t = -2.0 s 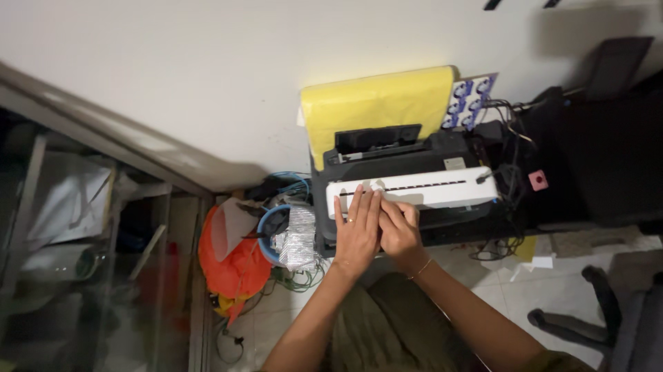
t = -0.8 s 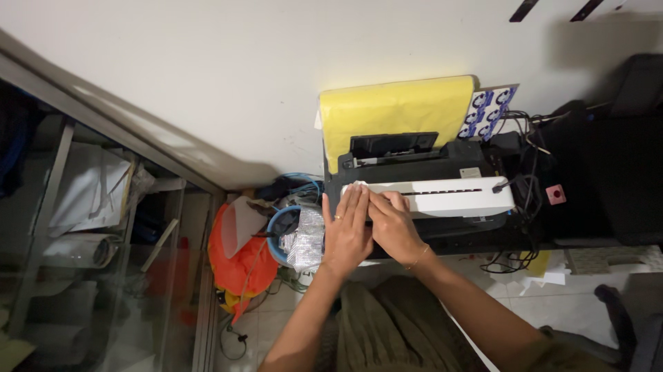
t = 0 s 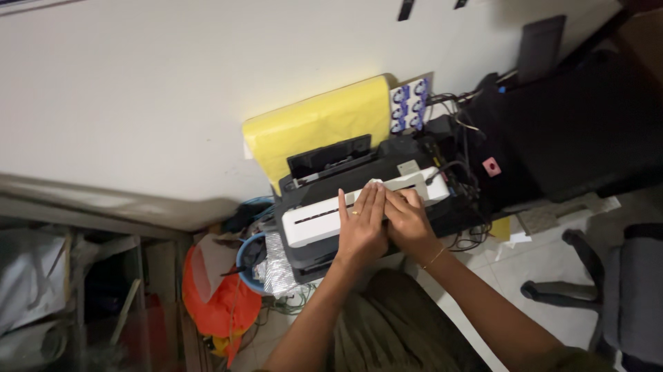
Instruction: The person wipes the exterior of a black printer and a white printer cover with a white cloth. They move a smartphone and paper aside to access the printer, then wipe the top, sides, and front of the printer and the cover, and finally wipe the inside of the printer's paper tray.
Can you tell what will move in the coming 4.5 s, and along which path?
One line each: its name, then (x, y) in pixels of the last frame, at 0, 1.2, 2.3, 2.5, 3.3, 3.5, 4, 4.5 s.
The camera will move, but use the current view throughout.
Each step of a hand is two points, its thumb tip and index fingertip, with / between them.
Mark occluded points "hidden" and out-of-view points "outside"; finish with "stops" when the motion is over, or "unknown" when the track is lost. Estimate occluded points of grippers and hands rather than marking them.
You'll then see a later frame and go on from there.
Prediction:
white laminator: (366, 208) (368, 219) (361, 196) (362, 196) (358, 194) (356, 193) (362, 193) (367, 196)
small white cloth: (374, 184) (407, 192) (401, 174) (368, 181) (286, 172) (323, 183) (364, 161) (345, 159)
left hand: (379, 222)/(379, 188) (385, 227)/(387, 197) (383, 214)/(395, 195) (383, 217)/(395, 201) (384, 224)/(395, 214) (379, 223)/(391, 211) (381, 221)/(402, 211) (379, 223)/(402, 212)
right hand: (386, 211)/(376, 194) (422, 210)/(411, 196) (416, 186)/(401, 177) (391, 191)/(372, 181) (319, 186)/(296, 179) (349, 197)/(330, 193) (384, 176)/(372, 169) (365, 174)/(350, 173)

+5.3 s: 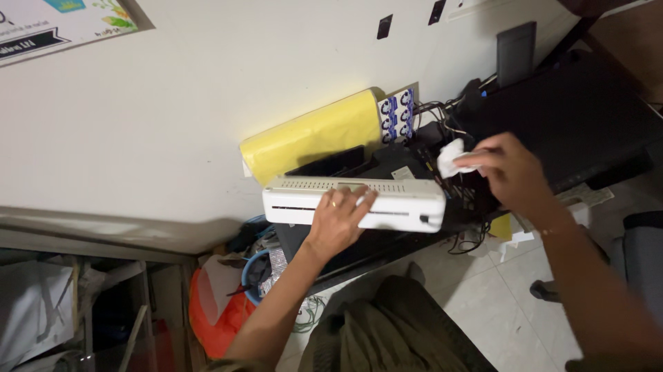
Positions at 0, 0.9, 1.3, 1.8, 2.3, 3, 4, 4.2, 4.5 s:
white laminator: (354, 205) (373, 209) (367, 206) (359, 210) (356, 209) (366, 213) (372, 215) stops
small white cloth: (452, 159) (433, 171) (372, 246) (441, 151) (355, 276) (434, 173) (428, 216) (427, 223) (424, 225)
left hand: (359, 220)/(373, 191) (378, 175)/(387, 183) (366, 169)/(381, 178) (360, 170)/(380, 183) (355, 172)/(375, 179) (364, 179)/(383, 191) (381, 202)/(375, 196) stops
right hand: (480, 163)/(461, 165) (427, 190)/(431, 174) (370, 266)/(362, 256) (436, 175)/(440, 160) (369, 292)/(362, 290) (430, 183)/(428, 177) (441, 191)/(432, 198) (435, 190)/(426, 203) (431, 194)/(427, 204)

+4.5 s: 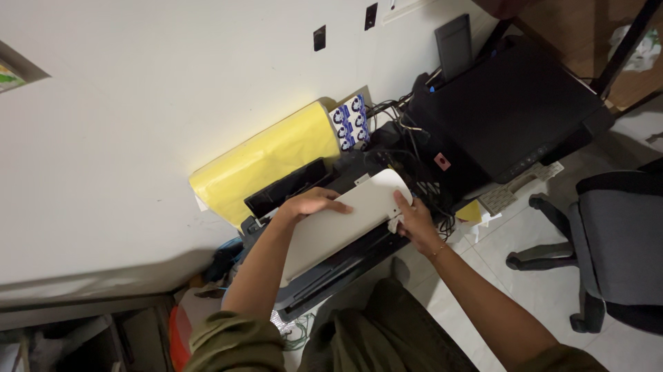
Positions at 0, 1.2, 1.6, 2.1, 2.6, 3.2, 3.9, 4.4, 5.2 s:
white laminator: (343, 224) (334, 217) (335, 215) (334, 216) (373, 168) (476, 114) (502, 104) (503, 104) (504, 95)
small white cloth: (396, 223) (391, 217) (402, 218) (400, 211) (450, 168) (547, 116) (564, 102) (560, 102) (494, 108)
left hand: (348, 210)/(345, 205) (354, 244)/(330, 188) (348, 245)/(324, 185) (337, 247)/(317, 198) (376, 210)/(353, 149) (485, 143)/(470, 89) (514, 128)/(497, 83) (511, 131)/(498, 76) (471, 114)/(457, 74)
right hand: (397, 192)/(396, 202) (390, 189)/(397, 196) (402, 192)/(401, 199) (404, 189)/(399, 190) (464, 142)/(454, 142) (566, 90)/(554, 93) (586, 79)/(565, 86) (582, 79)/(569, 85) (480, 102)/(486, 84)

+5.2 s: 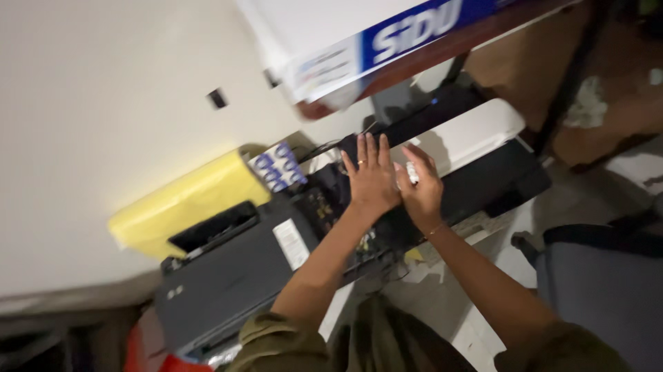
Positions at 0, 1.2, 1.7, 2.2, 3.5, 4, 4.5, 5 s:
small white cloth: (412, 173) (205, 271) (211, 255) (286, 214) (285, 210) (293, 219) (287, 279) (192, 337)
left hand: (398, 172)/(380, 132) (197, 306)/(186, 278) (209, 293)/(204, 268) (242, 270)/(237, 246) (274, 265)/(270, 239) (282, 260)/(276, 234) (270, 295)/(270, 268) (192, 343)/(180, 322)
right hand: (397, 165)/(405, 146) (211, 282)/(205, 278) (221, 268)/(211, 263) (287, 220)/(283, 215) (287, 216)/(283, 213) (299, 226)/(291, 224) (293, 286)/(285, 284) (201, 358)/(187, 354)

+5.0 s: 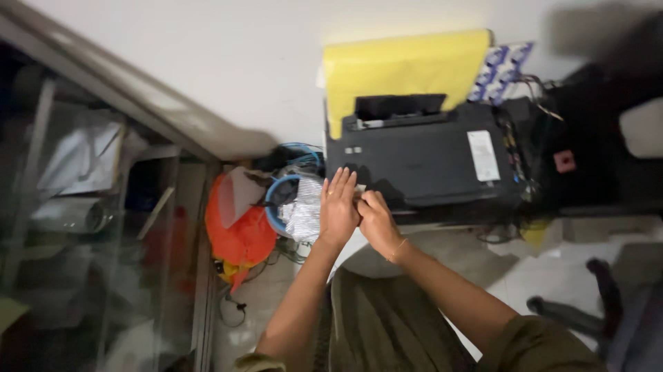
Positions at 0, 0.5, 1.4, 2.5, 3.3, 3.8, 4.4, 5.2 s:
small white cloth: (359, 191) (343, 151) (365, 172) (374, 202) (444, 205) (366, 215) (426, 211) (428, 211)
left hand: (354, 197)/(353, 174) (338, 174)/(336, 150) (355, 155)/(357, 135) (341, 182)/(315, 170) (345, 194)/(333, 183) (349, 197)/(336, 187) (388, 199)/(385, 205) (385, 199)/(388, 201)
right hand: (360, 212)/(352, 203) (342, 168)/(338, 162) (364, 189)/(359, 188) (372, 209)/(374, 207) (442, 207)/(448, 207) (369, 218)/(373, 218) (443, 197)/(427, 204) (441, 198)/(432, 205)

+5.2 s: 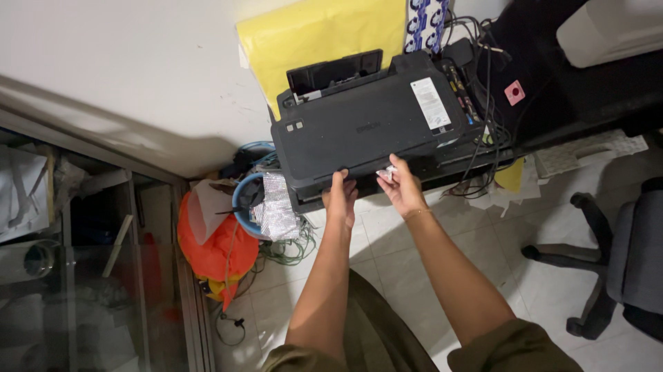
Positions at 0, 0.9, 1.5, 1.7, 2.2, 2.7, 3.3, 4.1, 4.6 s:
small white cloth: (386, 174) (401, 165) (413, 213) (410, 210) (356, 181) (340, 184) (355, 164) (371, 161) (381, 160)
black printer paper tray flap: (373, 165) (377, 165) (378, 144) (374, 152) (376, 152) (373, 155) (366, 161) (364, 166) (361, 165)
left hand: (341, 171)/(346, 173) (323, 177)/(338, 184) (314, 163)/(323, 162) (303, 173)/(296, 172) (303, 172)/(300, 171) (302, 175)/(298, 175) (302, 158)/(297, 160) stops
right hand: (394, 157)/(390, 167) (416, 157)/(409, 162) (422, 213)/(416, 208) (408, 208)/(410, 197) (357, 185)/(354, 176) (345, 194)/(344, 182) (351, 178)/(343, 169) (328, 185)/(317, 177) (383, 160)/(388, 158)

